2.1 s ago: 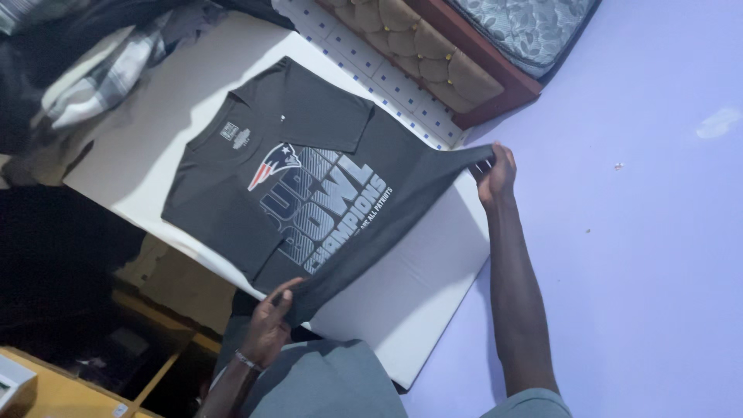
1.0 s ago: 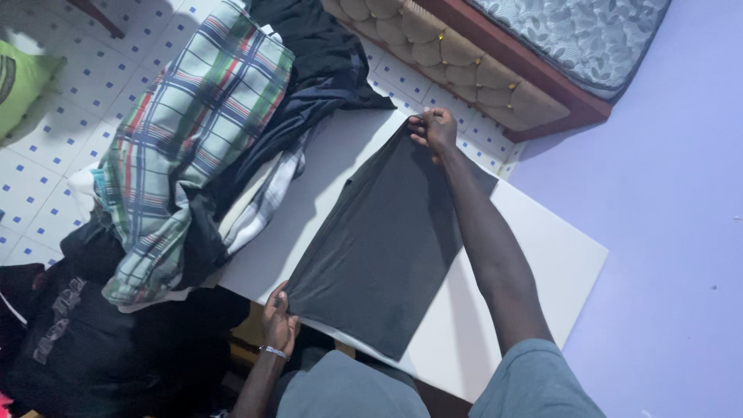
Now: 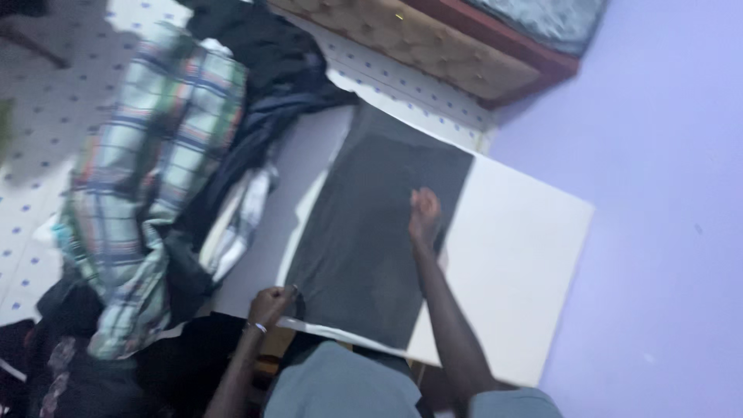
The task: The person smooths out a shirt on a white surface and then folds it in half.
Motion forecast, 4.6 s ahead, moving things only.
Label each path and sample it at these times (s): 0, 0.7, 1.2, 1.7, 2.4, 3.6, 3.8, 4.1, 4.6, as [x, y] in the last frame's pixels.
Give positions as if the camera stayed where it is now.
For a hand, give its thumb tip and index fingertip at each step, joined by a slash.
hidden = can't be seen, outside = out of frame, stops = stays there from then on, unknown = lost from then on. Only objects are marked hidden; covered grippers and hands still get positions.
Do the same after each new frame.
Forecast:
left hand: [293, 287]/[289, 296] [300, 319]/[287, 323] [297, 324]/[285, 331] [274, 328]/[262, 328] [308, 252]/[301, 254] [333, 188]/[321, 187] [329, 179]/[320, 179] [347, 154]/[335, 156] [373, 105]/[362, 107]
right hand: [412, 196]/[423, 192] [404, 334]/[408, 335] [408, 350]/[411, 351] [402, 363]/[411, 362] [395, 316]/[414, 297] [410, 274]/[428, 258] [431, 242]/[449, 230] [462, 199]/[470, 197] [475, 156]/[480, 158]

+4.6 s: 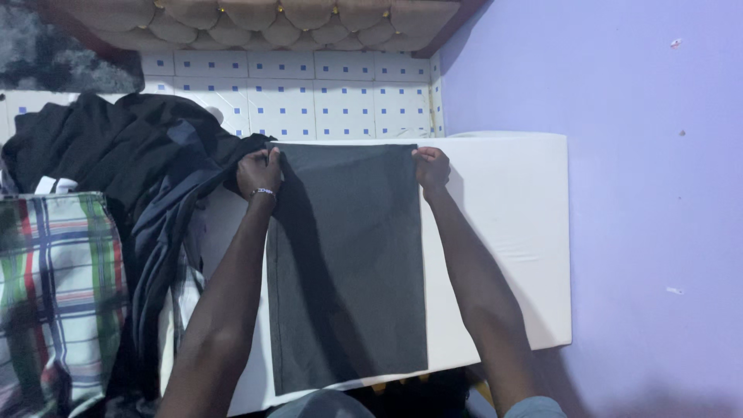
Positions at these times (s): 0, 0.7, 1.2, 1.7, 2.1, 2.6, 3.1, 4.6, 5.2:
left hand: [277, 148]/[267, 152] [270, 140]/[265, 143] [339, 180]/[337, 159] [308, 168]/[293, 137] [348, 188]/[340, 155] [317, 175]/[299, 143] [316, 223]/[298, 192] [348, 360]/[335, 328] [303, 402]/[278, 376]
right hand: [414, 152]/[420, 151] [417, 141]/[419, 141] [363, 174]/[377, 154] [399, 165]/[420, 141] [363, 184]/[378, 155] [404, 181]/[421, 156] [386, 234]/[409, 209] [371, 363]/[387, 332] [419, 402]/[436, 377]

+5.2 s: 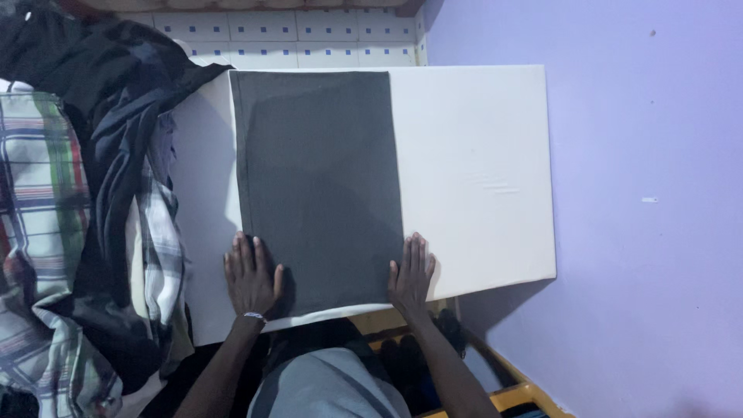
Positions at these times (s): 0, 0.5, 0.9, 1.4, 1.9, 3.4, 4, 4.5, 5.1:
left hand: [280, 265]/[255, 239] [339, 266]/[330, 237] [288, 308]/[263, 285] [255, 326]/[247, 329] [260, 319]/[247, 315] [328, 315]/[311, 282] [303, 287]/[282, 260] [294, 220]/[269, 193] [281, 131]/[262, 98]
right hand: [392, 261]/[408, 237] [348, 262]/[354, 236] [370, 295]/[382, 267] [390, 324]/[401, 298] [392, 314]/[397, 294] [346, 326]/[336, 311] [330, 283]/[328, 254] [340, 220]/[347, 192] [348, 152]/[359, 124]

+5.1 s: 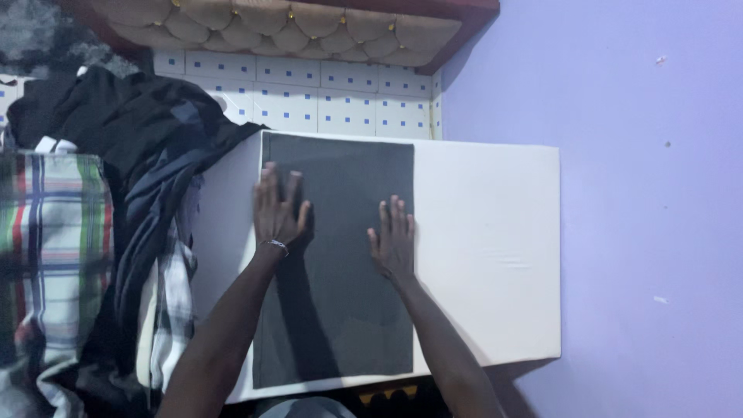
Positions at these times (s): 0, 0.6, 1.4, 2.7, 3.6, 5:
dark gray T-shirt: [336, 255] [336, 255] [336, 255] [336, 255] [336, 255] [327, 242]
left hand: [310, 204]/[295, 171] [331, 166]/[319, 132] [315, 213]/[293, 181] [301, 350]/[286, 317] [296, 406]/[281, 374] [371, 407]/[385, 382]
right hand: [373, 228]/[387, 202] [377, 164]/[398, 140] [372, 223]/[388, 198] [382, 350]/[399, 324] [389, 397]/[403, 369] [411, 375]/[416, 364]

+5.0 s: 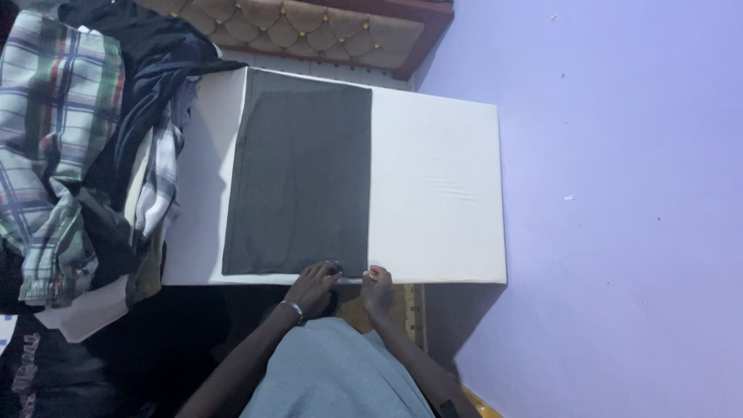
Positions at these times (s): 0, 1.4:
left hand: [325, 292]/[339, 273] [345, 264]/[354, 225]
right hand: [365, 273]/[371, 267] [347, 250]/[350, 259]

